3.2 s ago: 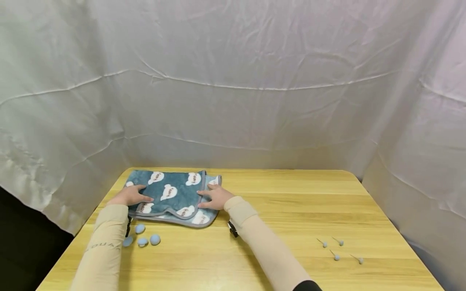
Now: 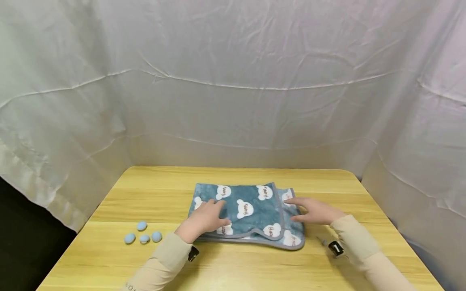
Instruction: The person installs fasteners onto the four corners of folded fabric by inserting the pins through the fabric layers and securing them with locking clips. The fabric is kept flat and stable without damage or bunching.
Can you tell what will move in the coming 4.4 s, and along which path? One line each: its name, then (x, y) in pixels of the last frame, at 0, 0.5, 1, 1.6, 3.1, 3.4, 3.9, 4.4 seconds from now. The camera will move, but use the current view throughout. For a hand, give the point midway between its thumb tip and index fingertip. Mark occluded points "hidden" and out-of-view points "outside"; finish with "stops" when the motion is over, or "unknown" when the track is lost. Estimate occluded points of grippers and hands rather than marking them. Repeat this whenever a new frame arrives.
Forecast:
blue-headed fastener pin: (324, 243) (324, 243) (323, 243) (317, 229) (260, 206) stops
left hand: (231, 212) (269, 230) (274, 234) (271, 216) (255, 193) (256, 194) (257, 195) (259, 196)
right hand: (289, 211) (321, 234) (325, 244) (316, 231) (260, 207) (259, 204) (260, 198) (262, 203)

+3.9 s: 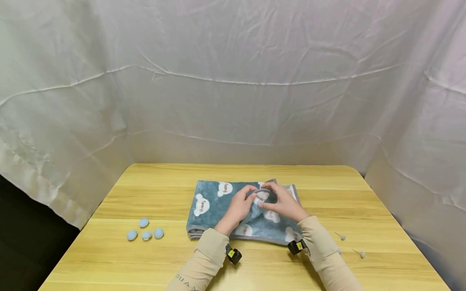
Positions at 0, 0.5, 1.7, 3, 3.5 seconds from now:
round light blue locking clip: (159, 234) (159, 234) (159, 234) (196, 194) (238, 176)
left hand: (259, 192) (261, 193) (174, 220) (202, 195) (243, 176)

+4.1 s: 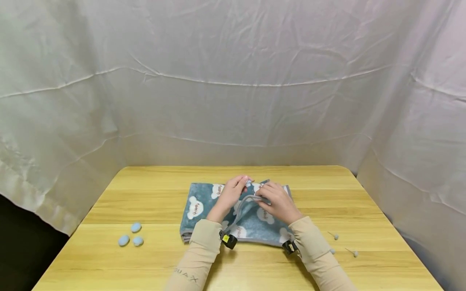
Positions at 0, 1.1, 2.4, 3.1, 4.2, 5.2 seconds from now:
round light blue locking clip: (248, 183) (252, 189) (249, 199) (250, 201) (253, 196) (241, 197)
left hand: (252, 179) (256, 183) (252, 197) (253, 199) (253, 205) (234, 196)
right hand: (257, 200) (257, 200) (258, 205) (258, 207) (259, 204) (326, 211)

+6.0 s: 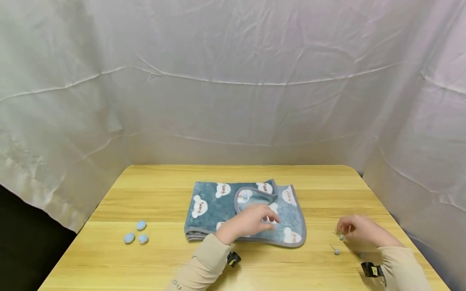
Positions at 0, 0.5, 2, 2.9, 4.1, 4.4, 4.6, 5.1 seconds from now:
blue-headed fastener pin: (341, 236) (339, 237) (282, 203) (277, 203) hidden hidden hidden hidden
left hand: (279, 225) (284, 245) (267, 194) (270, 196) (277, 204) (257, 207) (230, 209) (166, 211)
right hand: (343, 237) (338, 238) (283, 203) (278, 203) stops

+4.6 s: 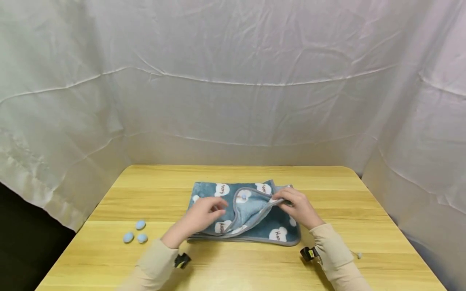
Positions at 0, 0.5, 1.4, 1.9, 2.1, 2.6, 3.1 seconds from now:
round light blue locking clip: (140, 225) (141, 224) (143, 224) (158, 206) (170, 198) (211, 180) (249, 179)
left hand: (228, 209) (165, 210) (146, 225) (161, 207) (174, 197) (216, 180) (253, 177)

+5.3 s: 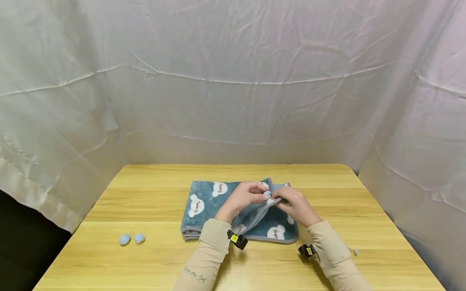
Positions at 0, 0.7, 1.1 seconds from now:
left hand: (270, 193) (274, 204) (276, 205)

